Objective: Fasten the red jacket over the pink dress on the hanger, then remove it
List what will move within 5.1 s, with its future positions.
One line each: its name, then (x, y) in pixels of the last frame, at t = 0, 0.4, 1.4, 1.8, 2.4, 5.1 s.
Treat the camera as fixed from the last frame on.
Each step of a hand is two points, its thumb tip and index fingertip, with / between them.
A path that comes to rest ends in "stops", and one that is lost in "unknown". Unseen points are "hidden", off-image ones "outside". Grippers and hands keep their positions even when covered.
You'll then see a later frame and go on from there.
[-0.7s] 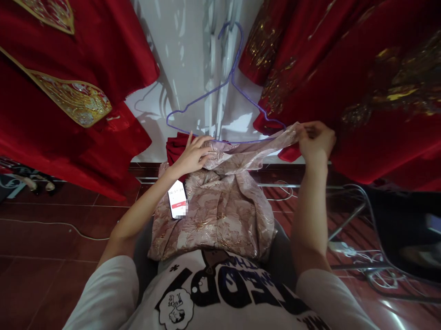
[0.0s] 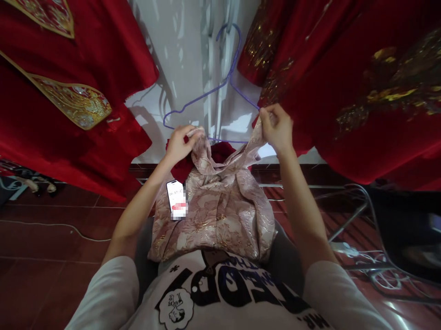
red jacket with floral clasps: (183, 165) (183, 165) (183, 165) (178, 158) (170, 146) (209, 124)
left hand: (199, 134)/(197, 136) (160, 125)/(163, 132) (173, 117)/(173, 125) unknown
right hand: (262, 111)/(259, 114) (263, 109)/(260, 113) (264, 110)/(262, 116) (264, 111)/(262, 116) (265, 111)/(263, 117) (258, 101)/(257, 98)

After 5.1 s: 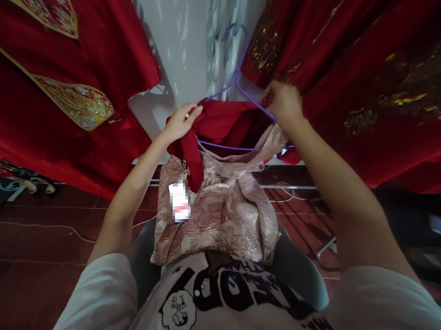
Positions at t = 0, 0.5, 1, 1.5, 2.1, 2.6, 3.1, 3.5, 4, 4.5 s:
red jacket with floral clasps: (217, 126) (220, 126) (224, 131) (224, 126) (221, 137) (220, 137) (222, 135) stops
left hand: (203, 106)/(198, 117) (208, 116)/(205, 121) (210, 120)/(208, 121) (199, 127)/(195, 127) (225, 143)/(226, 133) (218, 147)/(220, 143) (226, 148)/(227, 146) (225, 149)/(225, 151) (223, 150)/(223, 154) (225, 148)/(235, 145)
right hand: (262, 103)/(262, 100) (296, 118)/(298, 115) (229, 137)/(237, 139) (248, 134)/(255, 130) (229, 131)/(235, 130) (227, 143)/(231, 135) (230, 146)/(233, 138) (229, 150)/(234, 138) (229, 154)/(230, 141) (229, 156)/(233, 129)

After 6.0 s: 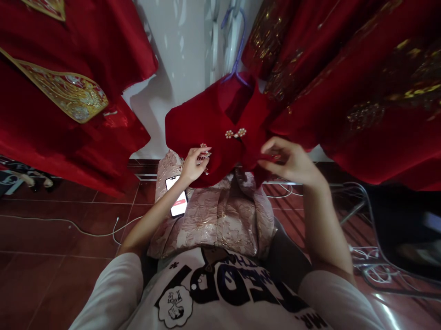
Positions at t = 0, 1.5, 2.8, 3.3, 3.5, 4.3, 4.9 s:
left hand: (206, 159)/(210, 150) (207, 154)/(209, 150) (208, 156)/(209, 149) (207, 156)/(207, 150) (206, 155)/(207, 150) (199, 177)/(209, 171) (203, 174)/(203, 170)
right hand: (257, 163)/(262, 158) (210, 150)/(213, 148) (210, 158)/(213, 157) (212, 156)/(217, 155) (211, 153)/(215, 152) (222, 166)/(222, 166) (222, 173)/(224, 171)

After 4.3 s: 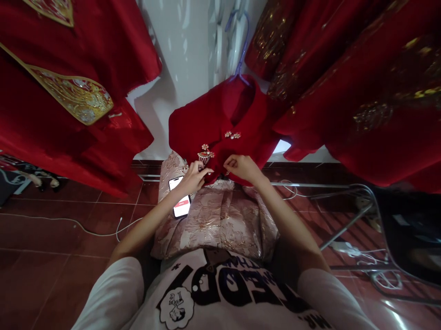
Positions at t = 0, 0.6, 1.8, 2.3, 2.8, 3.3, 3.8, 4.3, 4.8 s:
left hand: (202, 177)/(212, 172) (205, 174)/(206, 171) (205, 175)/(208, 174) (209, 175)/(209, 171) (212, 176)/(211, 174) (207, 174)/(208, 168) (213, 177)/(212, 177) (217, 182)/(215, 181) (212, 178)/(210, 181)
right hand: (225, 166)/(225, 167) (225, 173)/(227, 171) (213, 171)/(213, 170) (212, 170)/(214, 167) (214, 171)/(213, 170) (225, 169)/(224, 163) (223, 177)/(221, 174) (222, 183)/(222, 180) (217, 186)/(218, 178)

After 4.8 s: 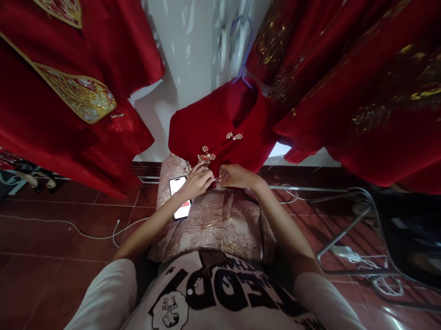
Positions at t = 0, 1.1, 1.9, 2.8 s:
red jacket with floral clasps: (222, 137) (227, 136) (233, 141) (229, 143)
left hand: (213, 178)/(212, 182) (218, 150)/(210, 156) (237, 142)/(238, 133) (234, 135)/(231, 129)
right hand: (218, 186)/(219, 179) (233, 187)/(237, 180) (262, 187)/(262, 183) (247, 126)/(249, 123)

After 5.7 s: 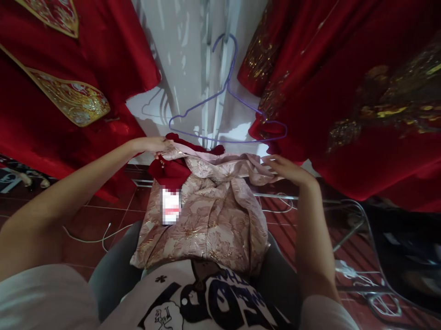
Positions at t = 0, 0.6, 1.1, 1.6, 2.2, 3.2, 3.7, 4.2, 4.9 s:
left hand: (182, 139)/(170, 147) (179, 132)/(185, 132) (207, 149)/(208, 150) (204, 151)/(207, 151) (197, 145)/(196, 143) (162, 133)/(160, 131) (158, 131)/(160, 131) (157, 131)/(159, 132) (156, 127)/(158, 128)
right hand: (260, 162)/(260, 161) (268, 178)/(267, 168) (280, 146)/(279, 144) (301, 145)/(301, 141) (268, 118)/(264, 116) (266, 121)/(264, 119) stops

